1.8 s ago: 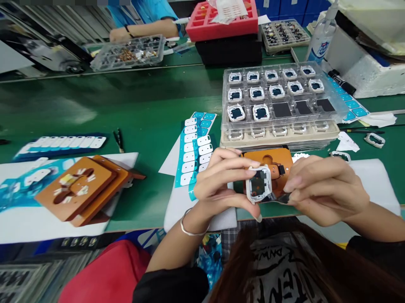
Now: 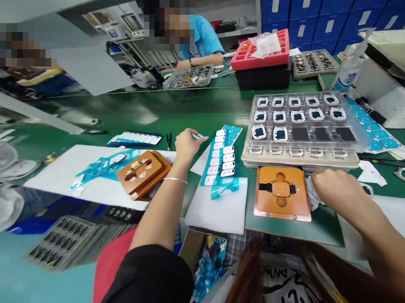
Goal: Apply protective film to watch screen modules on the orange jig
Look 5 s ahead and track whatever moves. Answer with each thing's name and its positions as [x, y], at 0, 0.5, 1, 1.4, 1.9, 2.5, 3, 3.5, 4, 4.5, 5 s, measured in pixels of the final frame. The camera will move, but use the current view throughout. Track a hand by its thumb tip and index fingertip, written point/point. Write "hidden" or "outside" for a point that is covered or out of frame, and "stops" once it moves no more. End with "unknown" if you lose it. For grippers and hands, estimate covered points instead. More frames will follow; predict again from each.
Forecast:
white watch screen module: [197, 136] [193, 123] [167, 118] [151, 124] stops
blue strip of protective films: [227, 173] [227, 173] [227, 173] [226, 171] [221, 214] [192, 279] [200, 266] [214, 192] [221, 173] stops
white-backed protective film: [227, 173] [227, 173] [227, 173] [228, 170] [224, 190] [200, 286] [209, 273] [282, 190] [281, 187] [289, 190] [285, 193]
white-backed protective film: hidden hidden hidden hidden hidden [222, 222] [214, 191] [210, 174] [218, 170] [223, 168] [223, 168]
left hand: [207, 138]/[197, 135] [198, 120]/[193, 119] [186, 119]/[172, 117] [236, 169]/[225, 150] [232, 188]/[222, 167] [208, 266]/[172, 228] [216, 274]/[214, 270] [206, 193]/[198, 193] [215, 165]/[207, 154] [281, 208]/[285, 197] [273, 215]/[286, 195]

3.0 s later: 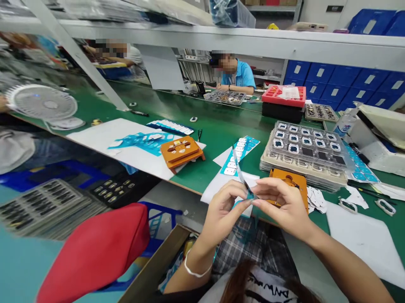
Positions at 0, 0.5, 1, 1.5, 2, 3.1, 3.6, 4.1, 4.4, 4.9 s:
white watch screen module: [293, 148] [293, 148] [293, 148] [293, 148] [295, 148] [294, 182] [288, 183] [286, 182] stops
blue strip of protective films: [247, 189] [244, 168] [239, 167] stops
white-backed protective film: [251, 194] [293, 174] [287, 183] [294, 184] [291, 184] hidden hidden hidden hidden hidden
white-backed protective film: [252, 162] [243, 156] [241, 161] [239, 165] stops
left hand: [252, 200]/[247, 202] [241, 166]/[230, 168] [237, 159]/[232, 150] [286, 195]/[290, 189] [280, 199]/[291, 187] [278, 195]/[284, 185] [280, 191]/[285, 179] [281, 192]/[284, 178] [281, 193]/[284, 182] [278, 187]/[278, 183]
right hand: [253, 202]/[253, 186] [293, 172]/[285, 169] [290, 183]/[289, 183] [291, 175]/[289, 177] [291, 150]/[292, 148] [293, 186]/[295, 181] [287, 189]/[291, 180] [284, 189]/[287, 179] [284, 190]/[286, 181] [284, 195]/[288, 185]

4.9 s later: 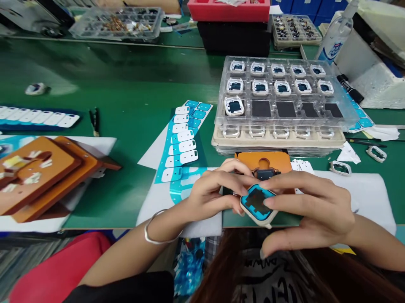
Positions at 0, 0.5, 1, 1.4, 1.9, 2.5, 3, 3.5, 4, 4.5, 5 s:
white watch screen module: [259, 205] [250, 183] [259, 192] [261, 195] [260, 190] [263, 196] [257, 184] [251, 181] [260, 173] [276, 165] [266, 178]
left hand: [247, 214]/[247, 200] [252, 222]/[258, 164] [256, 218]/[261, 177] [259, 223]/[267, 179] [259, 216]/[263, 177] [261, 231]/[266, 183] [258, 208]/[254, 173] [245, 207]/[245, 180] [254, 197]/[258, 169] [246, 182]/[254, 165] [240, 176]/[249, 166]
right hand: [261, 244]/[265, 214] [257, 206]/[253, 195] [261, 184]/[259, 178] [259, 187]/[265, 185] [255, 189]/[262, 178] [257, 181]/[269, 183] [260, 193]/[266, 171] [245, 206]/[251, 175] [259, 185]/[257, 166] [287, 168]/[276, 152] [268, 189]/[263, 176]

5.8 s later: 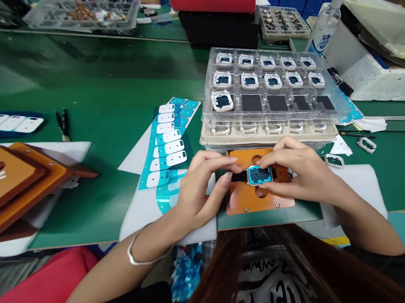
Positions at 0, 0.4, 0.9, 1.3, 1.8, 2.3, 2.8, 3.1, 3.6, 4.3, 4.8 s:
white watch screen module: [260, 175] [260, 175] [258, 177] [258, 177] [260, 176] [262, 175] [239, 200] [226, 205] [237, 212] [223, 223] hidden
white-backed protective film: hidden hidden hidden hidden hidden hidden [241, 198] [229, 200] [241, 206] [280, 197] [298, 165]
left hand: [228, 177]/[242, 162] [228, 177]/[242, 162] [228, 176]/[241, 161] [128, 169]/[163, 168] [211, 184]/[222, 182] [202, 184]/[219, 169] [253, 224]/[235, 185] [245, 234]/[230, 177] [251, 233]/[249, 186] [237, 242]/[223, 188] [174, 237]/[215, 179]
right hand: [262, 183]/[261, 175] [263, 180]/[263, 177] [265, 192]/[261, 172] [239, 211]/[204, 164] [218, 216]/[188, 174] [262, 193]/[261, 172] [253, 195]/[240, 177] [240, 196]/[239, 182] [238, 197]/[243, 195] [283, 196]/[287, 202] [298, 155]/[296, 162]

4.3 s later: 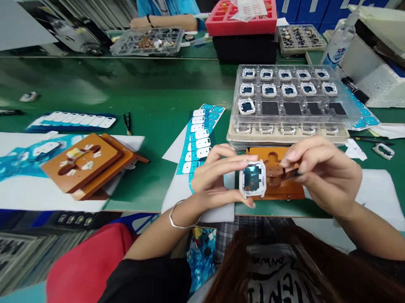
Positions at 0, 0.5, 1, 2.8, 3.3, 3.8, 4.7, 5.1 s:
white watch screen module: [252, 179] [235, 171] [254, 185] [248, 181] [166, 113] [145, 96] stops
blue strip of protective films: [201, 158] [201, 158] [201, 158] [201, 158] [201, 158] [164, 201] hidden hidden
white-backed protective film: [290, 173] [309, 165] hidden hidden hidden hidden hidden hidden
white-backed protective film: [203, 152] [203, 152] [203, 152] [203, 152] [203, 152] [214, 168] [238, 203] [231, 199]
left hand: [255, 210]/[250, 163] [219, 190]/[243, 159] [261, 204]/[244, 192] [256, 204]/[240, 171] [171, 111]/[164, 107] [212, 169]/[190, 144] outside/[221, 210] [226, 232]/[201, 206]
right hand: [293, 171]/[296, 176] [309, 156]/[307, 162] [289, 159]/[278, 158] [269, 192]/[258, 178] unknown

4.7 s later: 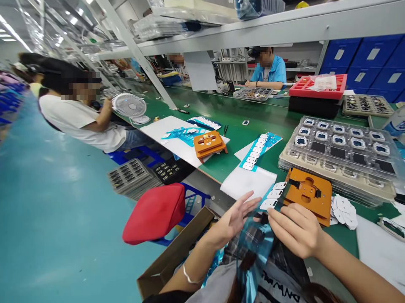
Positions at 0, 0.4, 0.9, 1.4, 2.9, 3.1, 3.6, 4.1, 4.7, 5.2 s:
white watch screen module: [301, 141] [301, 141] [301, 141] [301, 141] [301, 141] [301, 141] [301, 141] [299, 143] [310, 175] [308, 185]
blue strip of protective films: [265, 219] [266, 212] [276, 206] [280, 202] [259, 173] stops
white-backed protective film: [268, 205] [265, 198] [279, 200] [293, 189] [319, 181] [312, 178] [303, 190] [310, 189] hidden hidden
left hand: [239, 234]/[260, 196] [263, 204]/[251, 186] [274, 209]/[268, 194] [271, 207]/[283, 194] [246, 136]/[245, 132] [268, 169]/[276, 158] [264, 172]/[268, 162] [300, 152]/[298, 147] [304, 170]/[302, 175] [294, 173]/[298, 175]
right hand: [274, 223]/[269, 224] [286, 212]/[272, 208] [278, 213]/[278, 194] [299, 187]/[297, 179] [318, 183]/[320, 177] [315, 176]/[313, 176] [306, 186]/[306, 187] [317, 173]/[316, 178] [307, 181]/[305, 177] [302, 193]/[305, 192]

